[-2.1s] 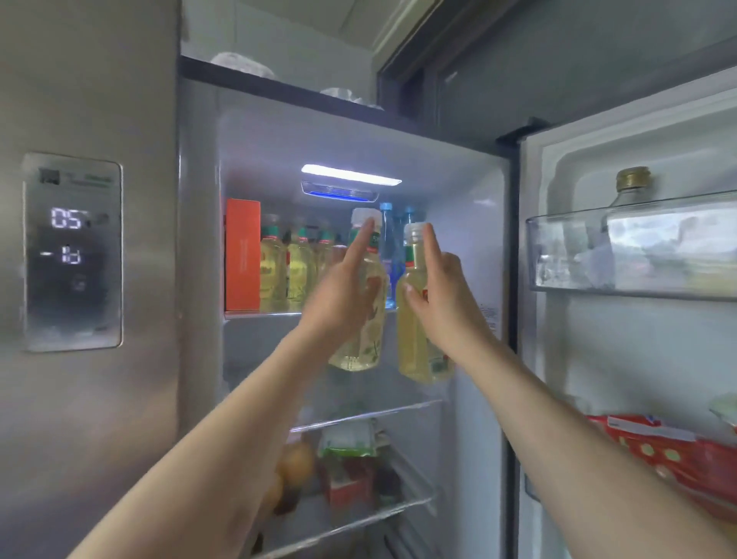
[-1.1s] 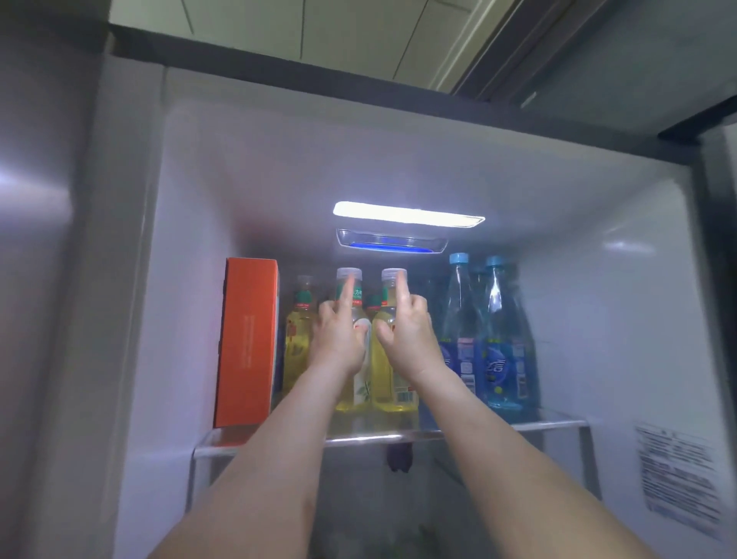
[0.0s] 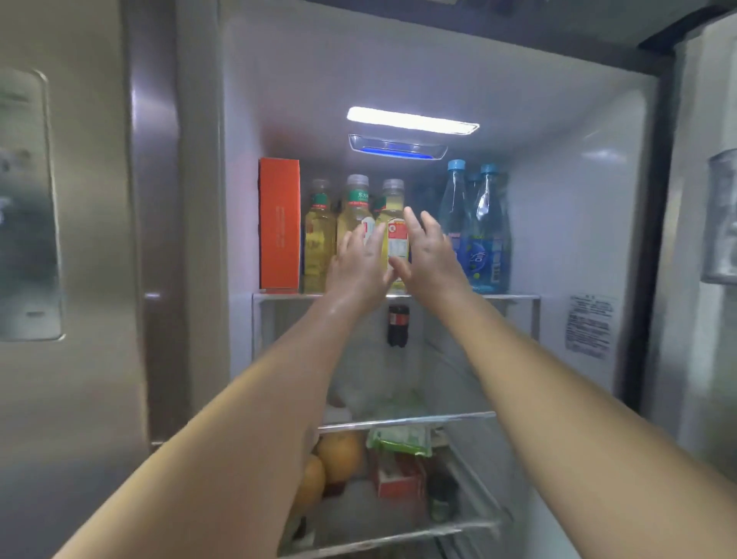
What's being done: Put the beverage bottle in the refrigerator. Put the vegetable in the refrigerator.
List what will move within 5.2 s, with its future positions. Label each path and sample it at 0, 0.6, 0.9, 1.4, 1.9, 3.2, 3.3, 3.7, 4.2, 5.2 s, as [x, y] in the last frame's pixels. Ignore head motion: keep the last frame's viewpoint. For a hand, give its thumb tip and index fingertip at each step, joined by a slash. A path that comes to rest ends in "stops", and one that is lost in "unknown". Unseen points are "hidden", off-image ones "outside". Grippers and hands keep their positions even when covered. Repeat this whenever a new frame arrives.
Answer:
left hand: [396, 263]/[378, 218] outside/[332, 461] outside unknown
right hand: [392, 256]/[411, 206] outside/[367, 449] outside unknown

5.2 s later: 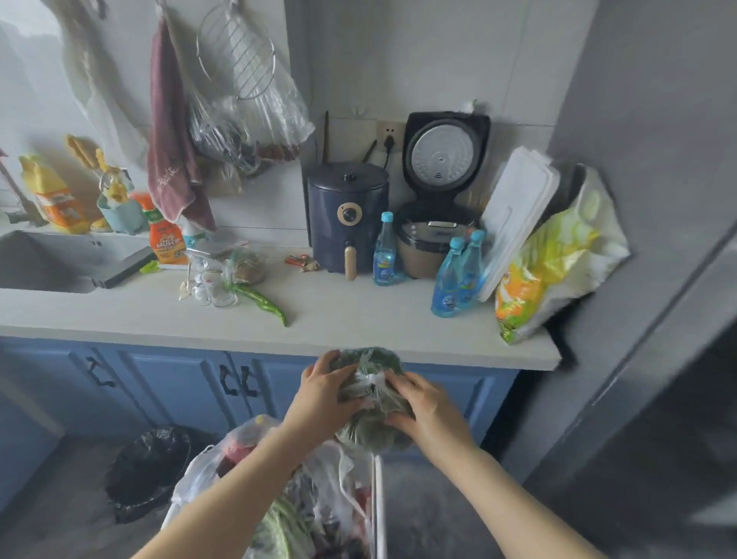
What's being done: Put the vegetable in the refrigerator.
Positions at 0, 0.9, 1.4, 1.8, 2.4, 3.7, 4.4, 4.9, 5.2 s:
bag of dark green vegetables: [371, 399] outside outside outside outside outside outside outside outside
left hand: [366, 401]/[355, 364] outside outside outside outside outside outside outside outside
right hand: [385, 415]/[387, 368] outside outside outside outside outside outside outside outside

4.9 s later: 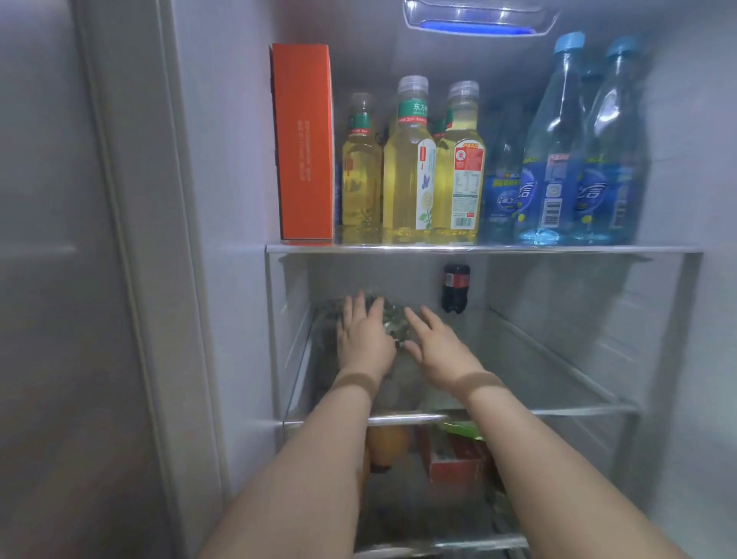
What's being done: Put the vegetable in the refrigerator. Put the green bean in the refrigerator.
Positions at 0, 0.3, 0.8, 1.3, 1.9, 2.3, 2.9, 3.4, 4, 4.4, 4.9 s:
bag of dark green vegetables: [386, 323] [376, 343] stops
left hand: [380, 332]/[378, 293] [463, 385]/[461, 337] outside unknown
right hand: [406, 339]/[408, 306] [482, 380]/[480, 336] outside unknown

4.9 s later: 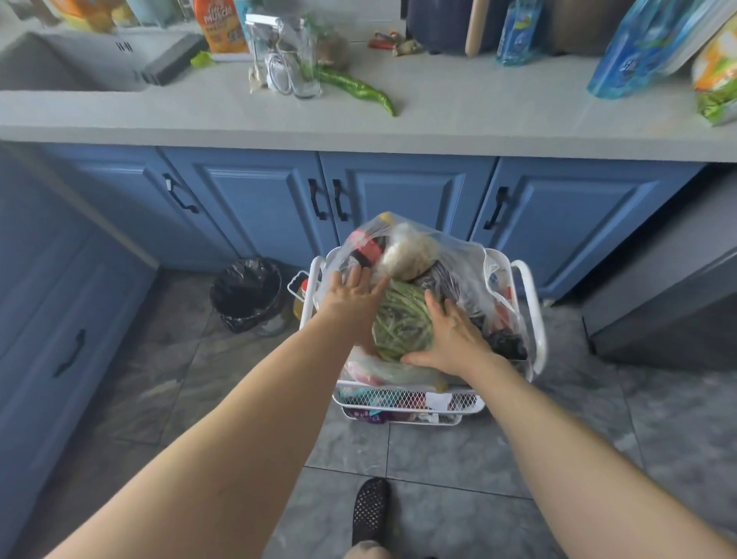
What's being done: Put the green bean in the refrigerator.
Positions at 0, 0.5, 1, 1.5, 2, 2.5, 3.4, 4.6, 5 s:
bag of coiled long green beans: [400, 320] [402, 323] [408, 316] [576, 237] outside hidden hidden hidden outside
left hand: [378, 352]/[387, 268] [383, 354]/[390, 265] [383, 284]/[371, 268] [515, 285]/[584, 136] outside unknown
right hand: [400, 359]/[429, 285] [403, 360]/[447, 285] [436, 312]/[450, 260] [637, 224]/[654, 173] outside unknown

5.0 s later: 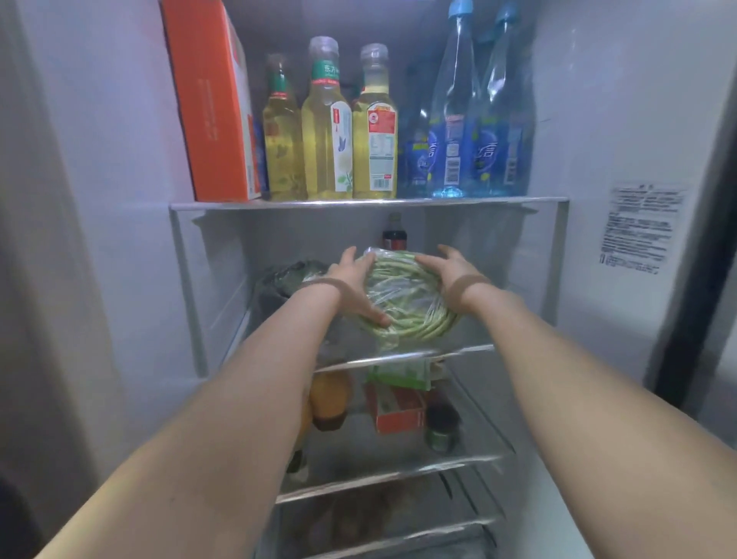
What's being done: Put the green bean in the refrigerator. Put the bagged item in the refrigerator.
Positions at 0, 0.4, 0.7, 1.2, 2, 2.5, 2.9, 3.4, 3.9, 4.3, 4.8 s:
left hand: [390, 322]/[372, 249] [398, 310]/[371, 277] [395, 302]/[362, 294] [391, 287]/[360, 289] [409, 329]/[374, 297] outside/[342, 534] unknown
right hand: [439, 283]/[420, 253] [431, 290]/[422, 266] [408, 286]/[425, 277] [407, 279]/[421, 281] [416, 329]/[440, 300] outside/[466, 552] unknown

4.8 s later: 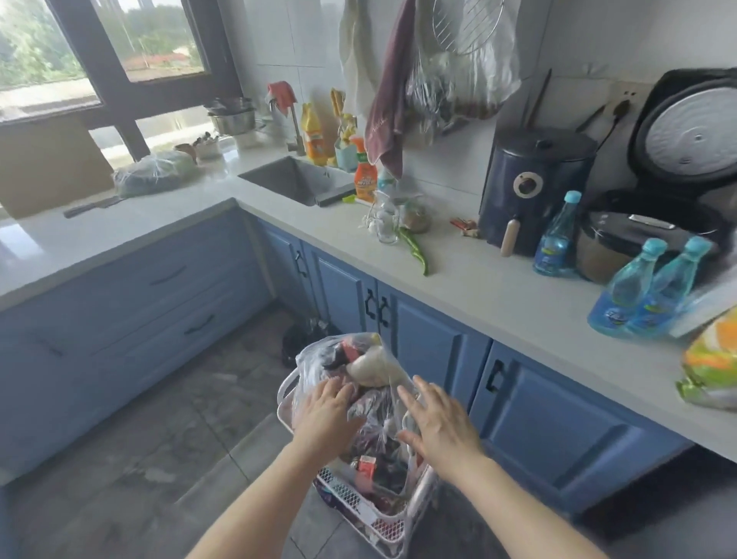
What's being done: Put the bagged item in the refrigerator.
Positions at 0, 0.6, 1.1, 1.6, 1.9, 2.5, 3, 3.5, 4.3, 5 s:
small white bagged item: [374, 368] [374, 368] [374, 368] [373, 370] [360, 387] [358, 400] [359, 396] [409, 383] hidden hidden
left hand: [366, 411]/[355, 376] [362, 378]/[359, 347] [368, 383]/[364, 355] [344, 381]/[341, 385] [338, 409]/[338, 415] [340, 425]/[362, 356] [344, 419]/[367, 354] [386, 409]/[421, 341] unknown
right hand: [399, 429]/[403, 381] [361, 402]/[376, 368] [375, 403]/[381, 364] [392, 408]/[389, 366] [380, 414]/[385, 364] [354, 427]/[382, 369] [381, 419]/[380, 362] [396, 413]/[427, 352] unknown

